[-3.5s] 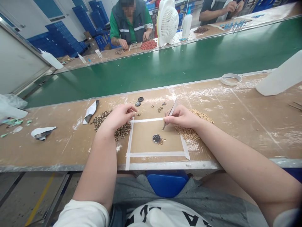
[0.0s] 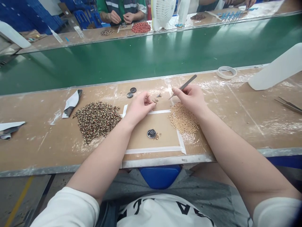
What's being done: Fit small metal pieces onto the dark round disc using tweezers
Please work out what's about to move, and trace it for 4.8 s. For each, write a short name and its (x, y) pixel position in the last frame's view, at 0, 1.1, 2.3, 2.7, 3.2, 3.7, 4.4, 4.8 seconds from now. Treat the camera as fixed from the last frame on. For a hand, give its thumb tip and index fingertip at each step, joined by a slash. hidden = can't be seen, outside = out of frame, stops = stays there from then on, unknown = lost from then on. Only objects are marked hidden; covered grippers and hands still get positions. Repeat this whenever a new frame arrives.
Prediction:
metal tweezers: (183, 87) (153, 105) (173, 92) (177, 93) (176, 94) (177, 91) (172, 95) (157, 117)
left hand: (156, 105)/(150, 103) (143, 91)/(141, 89) (155, 95)/(156, 102) (154, 96)/(158, 99) (156, 97)/(159, 100) (158, 99)/(161, 102) (158, 96)/(160, 102) (155, 93)/(154, 100)
right hand: (173, 88)/(176, 97) (147, 111)/(149, 110) (165, 95)/(166, 93) (167, 96)/(166, 94) (166, 97)/(164, 95) (168, 93)/(168, 94) (167, 96)/(167, 97) (154, 123)/(157, 126)

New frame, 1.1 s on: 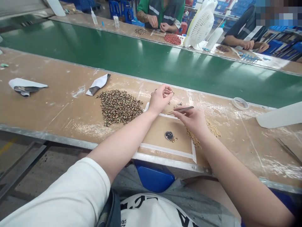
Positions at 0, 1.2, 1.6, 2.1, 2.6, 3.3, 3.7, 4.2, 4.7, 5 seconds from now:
metal tweezers: (181, 110) (203, 104) (210, 107) (209, 107) (209, 104) (203, 107) (185, 121) stops
left hand: (172, 94)/(171, 92) (186, 102)/(183, 108) (187, 102)/(186, 106) (188, 104)/(187, 107) (188, 106)/(188, 110) (189, 103)/(186, 109) (187, 100)/(181, 105) (184, 101)/(180, 99) (184, 104)/(183, 101) (184, 104)/(183, 102)
right hand: (174, 113)/(174, 113) (195, 105)/(194, 103) (200, 106)/(199, 104) (199, 107)/(197, 105) (201, 104)/(198, 104) (199, 106)/(196, 106) (182, 125)/(181, 129) (179, 128)/(178, 131) (181, 125)/(181, 128) (179, 128)/(178, 130)

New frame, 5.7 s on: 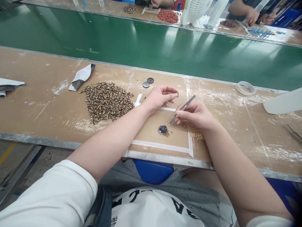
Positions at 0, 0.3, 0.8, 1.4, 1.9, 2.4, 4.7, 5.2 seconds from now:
metal tweezers: (182, 110) (200, 92) (198, 93) (199, 93) (199, 93) (199, 93) hidden hidden
left hand: (179, 96)/(177, 93) (181, 98)/(176, 94) (182, 100)/(177, 96) (182, 100)/(177, 97) (181, 99)/(177, 96) (181, 100)/(177, 97) (143, 99)/(144, 100) (176, 102)/(178, 101)
right hand: (178, 113)/(177, 116) (197, 89)/(195, 93) (195, 90)/(192, 93) (195, 90)/(192, 93) (194, 90)/(191, 92) (192, 91)/(190, 93) unknown

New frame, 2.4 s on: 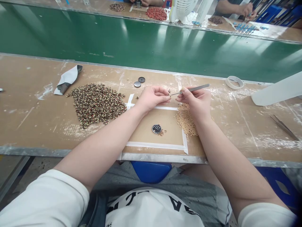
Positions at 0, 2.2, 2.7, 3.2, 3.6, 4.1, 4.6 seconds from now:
metal tweezers: (190, 90) hidden hidden hidden (195, 92) (189, 95) (201, 92)
left hand: (173, 98)/(169, 96) (135, 100)/(136, 100) (168, 100)/(169, 99) (170, 94)/(173, 93) (175, 94)/(176, 96) (175, 92)/(175, 94) (172, 95)/(176, 98)

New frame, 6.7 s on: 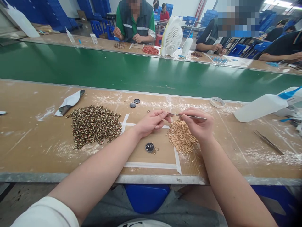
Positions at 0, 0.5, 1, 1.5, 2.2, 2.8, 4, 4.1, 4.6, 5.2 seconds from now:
metal tweezers: (188, 116) (187, 114) (167, 136) (169, 138) (169, 139) (169, 139) (185, 111) stops
left hand: (168, 112)/(172, 117) (167, 110)/(170, 115) (167, 113)/(165, 117) (164, 115)/(169, 113) (164, 114)/(165, 112) (167, 116)/(167, 114) (164, 118)/(167, 114) (164, 118)/(167, 115) (167, 116)/(170, 115) (167, 122)/(169, 118)
right hand: (182, 117)/(180, 115) (184, 113)/(181, 113) (164, 138)/(166, 142) (167, 140)/(167, 143) (167, 143)/(166, 144) (167, 142)/(167, 144) (185, 109)/(185, 111) (186, 108)/(185, 111) (188, 107)/(188, 112) (185, 106)/(182, 112)

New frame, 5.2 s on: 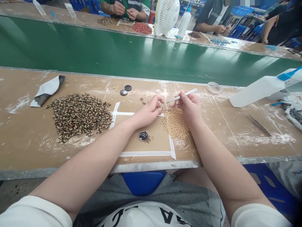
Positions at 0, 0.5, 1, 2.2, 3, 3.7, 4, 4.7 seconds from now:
metal tweezers: (181, 96) (179, 98) (178, 98) (178, 98) (178, 98) (179, 98) (181, 96) (171, 110)
left hand: (161, 109)/(163, 105) (162, 109)/(163, 104) (162, 109)/(163, 104) (161, 109)/(162, 104) (162, 109)/(161, 103) (163, 109)/(159, 103) (161, 108)/(159, 102) (149, 102)/(150, 97)
right hand: (180, 91)/(177, 98) (177, 92)/(174, 100) (177, 92)/(174, 100) (177, 92)/(174, 99) (177, 93)/(174, 100) (178, 92)/(174, 100) (182, 90)/(177, 97) (168, 108)/(166, 113)

